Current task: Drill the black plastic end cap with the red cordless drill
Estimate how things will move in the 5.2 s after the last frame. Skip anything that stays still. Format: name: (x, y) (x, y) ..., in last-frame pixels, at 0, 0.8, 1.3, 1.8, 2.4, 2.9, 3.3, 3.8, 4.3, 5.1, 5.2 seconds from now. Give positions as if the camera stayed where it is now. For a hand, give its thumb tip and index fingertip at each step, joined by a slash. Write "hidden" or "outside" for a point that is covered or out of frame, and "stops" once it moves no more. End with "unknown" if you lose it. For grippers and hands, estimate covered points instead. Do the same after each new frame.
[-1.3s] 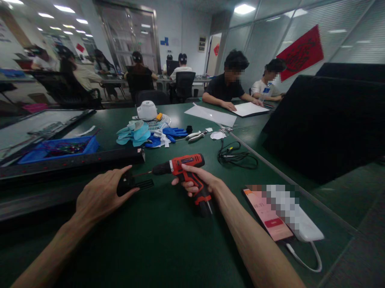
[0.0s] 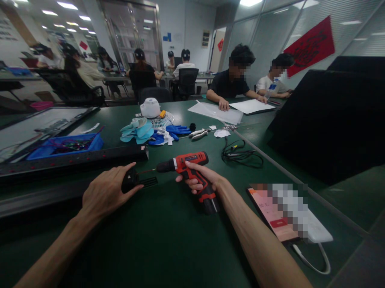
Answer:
right hand: (185, 162)/(177, 180) (185, 162)/(176, 180) (184, 161)/(178, 179) (183, 172)/(182, 178) (182, 171)/(187, 177) (182, 171)/(187, 177) (183, 171)/(188, 177) (183, 171)/(188, 176) stops

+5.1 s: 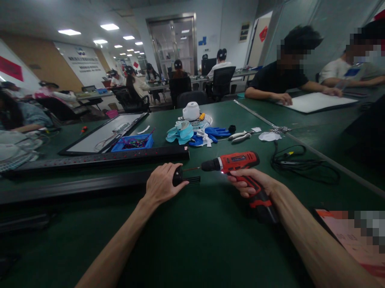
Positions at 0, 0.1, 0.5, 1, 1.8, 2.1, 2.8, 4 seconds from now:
red cordless drill: (239, 167) (239, 167) (239, 167) (239, 165) (239, 161) (239, 162) (240, 163) (251, 171)
right hand: (230, 173)/(235, 180) (231, 173)/(235, 180) (231, 173)/(236, 180) (231, 172)/(232, 178) (230, 170)/(235, 175) (230, 171)/(236, 176) (231, 172)/(236, 178) (242, 178)/(240, 185)

